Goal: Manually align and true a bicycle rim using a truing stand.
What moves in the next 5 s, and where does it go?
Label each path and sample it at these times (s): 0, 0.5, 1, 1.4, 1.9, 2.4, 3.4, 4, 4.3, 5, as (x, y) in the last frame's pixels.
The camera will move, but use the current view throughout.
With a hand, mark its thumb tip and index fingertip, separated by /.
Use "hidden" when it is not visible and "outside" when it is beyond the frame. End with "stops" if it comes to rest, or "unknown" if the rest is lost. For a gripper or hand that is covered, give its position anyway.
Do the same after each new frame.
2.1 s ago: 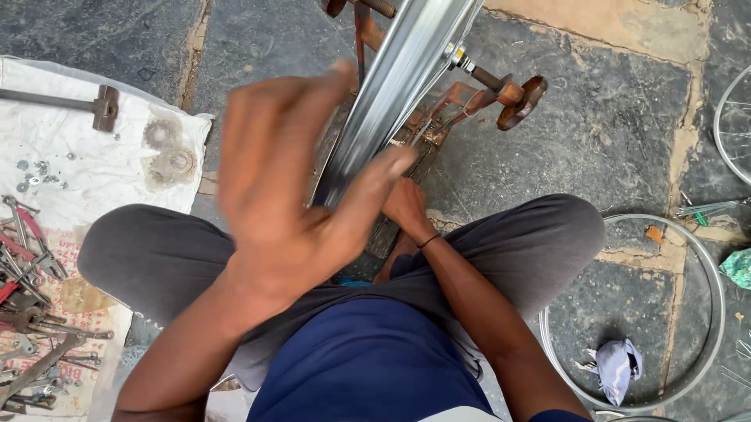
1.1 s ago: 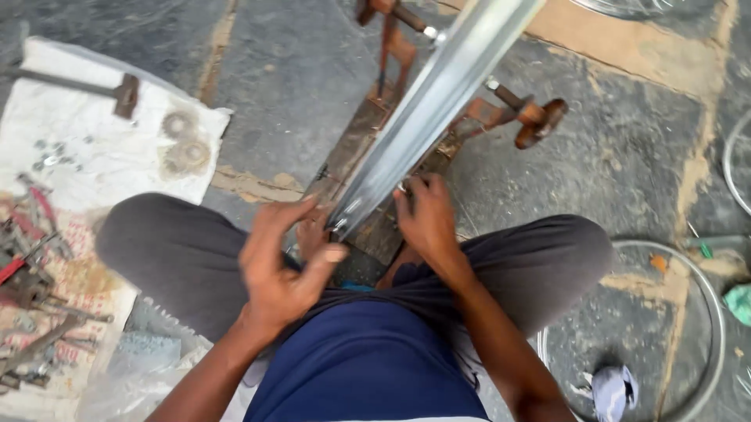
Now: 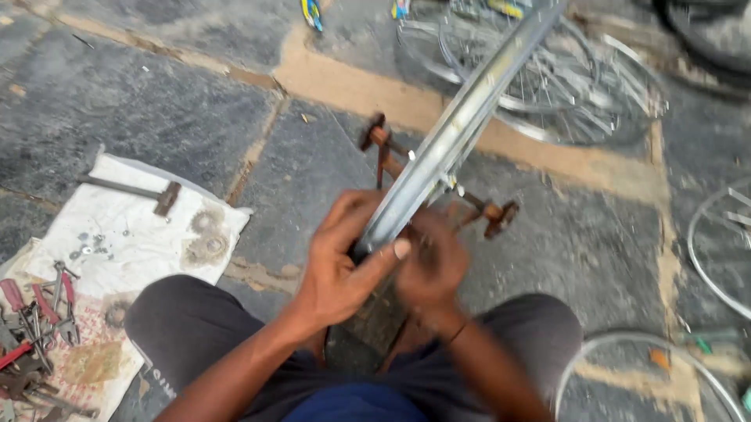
silver spoked bicycle wheel: (455, 129) (457, 130) (459, 131) (452, 137) (445, 144) (452, 150) (452, 153) (450, 151) (441, 158) (431, 151)
small round metal spoke key: hidden hidden hidden hidden hidden (415, 231) hidden hidden hidden (397, 231)
left hand: (405, 248)/(397, 205) (404, 248)/(394, 195) (406, 249)/(390, 197) (401, 243)/(383, 200) (401, 250)/(384, 203) (406, 247)/(382, 200) (403, 255)/(381, 204) (405, 244)/(383, 198) (407, 248)/(395, 192) (397, 243)/(386, 196)
right hand: (405, 228)/(423, 204) (394, 236)/(409, 210) (374, 230)/(408, 210) (388, 229)/(396, 195) (402, 216)/(397, 173) (377, 226)/(409, 204) (393, 231)/(393, 207) (395, 225)/(404, 199) (397, 234)/(411, 211) (383, 236)/(408, 211)

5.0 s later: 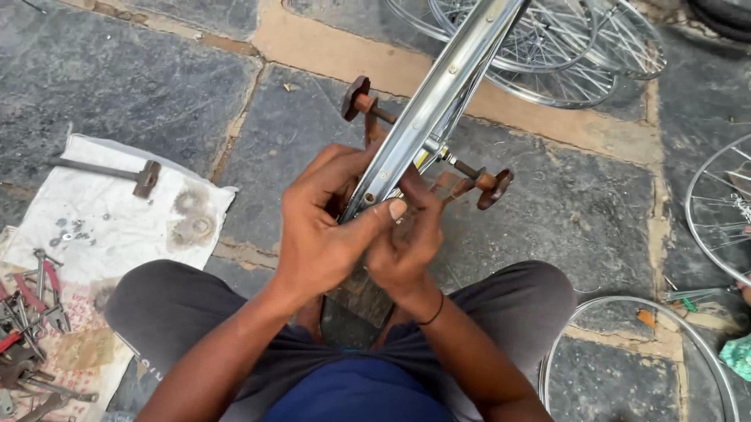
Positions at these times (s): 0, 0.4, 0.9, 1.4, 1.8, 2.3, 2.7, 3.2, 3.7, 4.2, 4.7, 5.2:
silver spoked bicycle wheel: (434, 103) (423, 141) (389, 181) (383, 186) (383, 190) (379, 183) (399, 171) (364, 192) (396, 171) (418, 130) (425, 110) (428, 107)
small round metal spoke key: (397, 195) (452, 174) hidden hidden hidden hidden hidden hidden (386, 247) (388, 208) (388, 214) (388, 220)
left hand: (396, 207)/(384, 156) (362, 209)/(358, 172) (306, 257)/(308, 261) (346, 282)/(334, 272) (346, 281)/(336, 275) (338, 283)/(322, 281) (418, 200)/(382, 152) (346, 289)/(337, 285) (341, 276)/(319, 238) (373, 242)/(348, 186) (372, 231)/(344, 180) (375, 233)/(358, 186)
right hand: (382, 200)/(409, 173) (448, 193)/(447, 193) (361, 261)/(388, 279) (361, 257)/(385, 278) (362, 259)/(386, 281) (363, 259)/(387, 281) (375, 266)/(390, 280) (364, 259)/(390, 282) (383, 258)/(391, 249) (381, 229)/(356, 178) (354, 195)/(384, 185) (385, 206)/(365, 168)

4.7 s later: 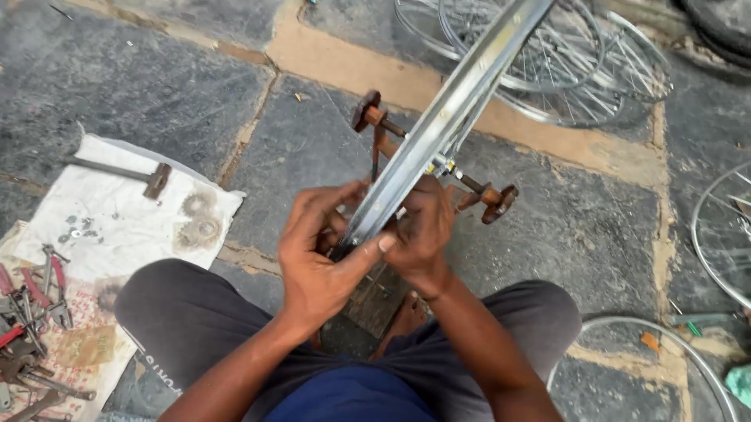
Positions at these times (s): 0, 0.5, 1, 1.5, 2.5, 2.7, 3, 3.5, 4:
silver spoked bicycle wheel: (440, 123) (443, 120) (436, 129) (446, 129) (447, 132) (461, 133) (447, 127) (443, 131) (403, 177)
small round metal spoke key: (403, 222) (403, 228) (402, 235) (427, 190) (412, 212) (413, 208) (415, 200) (443, 217) (460, 228)
left hand: (388, 238)/(362, 186) (391, 240)/(376, 193) (383, 253)/(365, 214) (404, 234)/(380, 181) (405, 229)/(381, 181) (405, 237)/(389, 182) (399, 234)/(381, 192) (396, 235)/(387, 175) (280, 240)/(287, 242)
right hand: (370, 202)/(400, 194) (400, 214)/(382, 176) (406, 245)/(414, 227) (418, 190)/(429, 169) (404, 200)/(405, 180) (396, 233)/(421, 203) (395, 222)/(378, 189) (376, 232)/(403, 200) (458, 221)/(461, 229)

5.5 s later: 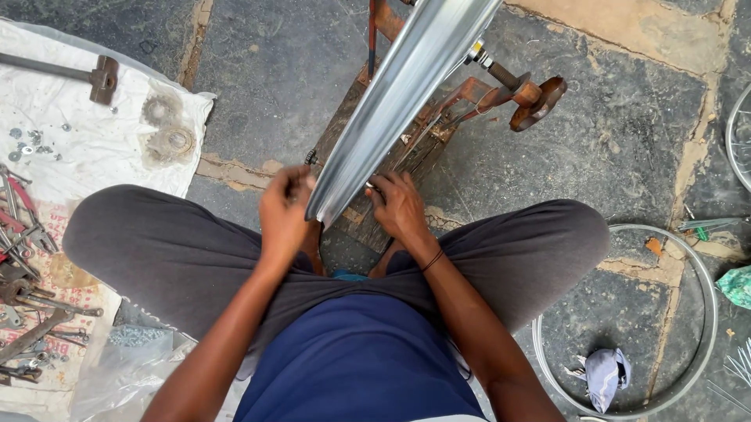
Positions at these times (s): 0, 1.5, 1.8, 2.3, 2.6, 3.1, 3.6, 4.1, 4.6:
silver spoked bicycle wheel: (399, 94) (430, 87) (408, 104) (401, 106) (412, 90) outside outside outside (530, 11)
small round metal spoke key: (370, 185) hidden (379, 192) (376, 187) (363, 195) (407, 134) (410, 131) (414, 127) hidden
left hand: (315, 179)/(309, 169) (440, 170)/(383, 75) (347, 225)/(330, 210) (345, 221)/(329, 222) (337, 236)/(295, 187) (391, 193)/(347, 109) (408, 182)/(378, 120) (401, 193)/(375, 125) (408, 208)/(390, 128)
right hand: (370, 192)/(374, 179) (376, 193)/(378, 180) (377, 196)/(375, 185) (378, 197)/(378, 186) (367, 210)/(371, 188) (380, 157)/(363, 96) (416, 150)/(423, 76) (414, 123)/(435, 75) (399, 196)/(430, 147)

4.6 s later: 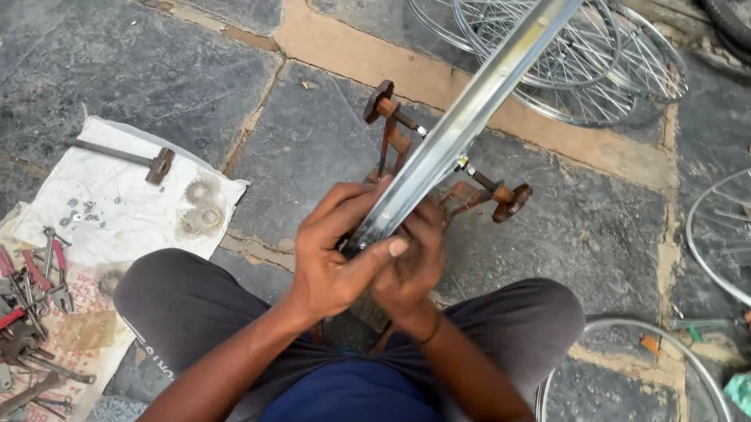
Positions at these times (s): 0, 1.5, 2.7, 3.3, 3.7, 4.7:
silver spoked bicycle wheel: (461, 123) (451, 103) (399, 183) (392, 185) (402, 177) (392, 181)
left hand: (396, 243)/(383, 189) (403, 220)/(394, 159) (349, 285)/(334, 262) (346, 280)/(337, 274) (350, 276)/(326, 254) (345, 278)/(336, 273)
right hand: (389, 235)/(410, 204) (381, 215)/(405, 180) (373, 256)/(390, 272) (366, 254)/(389, 274) stops

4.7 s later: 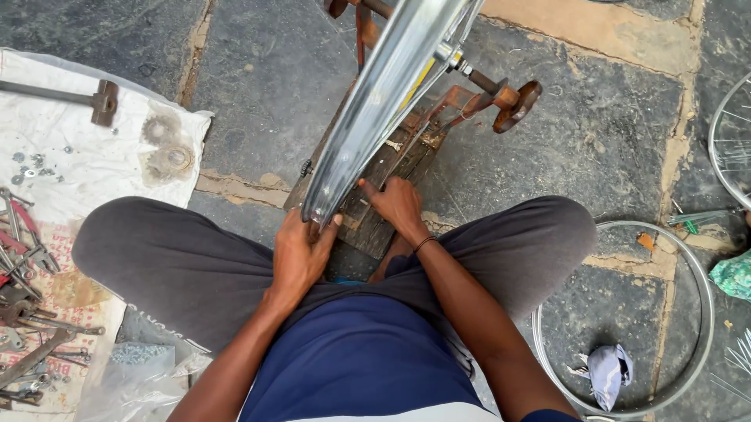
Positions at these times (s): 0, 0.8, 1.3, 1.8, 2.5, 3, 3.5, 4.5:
silver spoked bicycle wheel: (383, 100) (426, 40) (474, 18) (478, 40) (491, 40) (448, 12) (467, 44) (494, 46)
small round metal spoke key: hidden (391, 148) (419, 143) (415, 156) (408, 177) (406, 121) (408, 138) (413, 175)
left hand: (335, 220)/(325, 215) (366, 187)/(307, 96) (412, 183)/(374, 104) (408, 176)/(365, 101) (411, 185)/(395, 114) (383, 180)/(347, 134) (406, 187)/(368, 119) (422, 204)/(401, 126)
right hand: (359, 183)/(390, 203) (377, 166)/(364, 87) (393, 143)/(405, 105) (402, 149)/(421, 74) (384, 180)/(422, 131) (389, 143)/(347, 97) (409, 110)/(421, 77) (392, 176)/(422, 133)

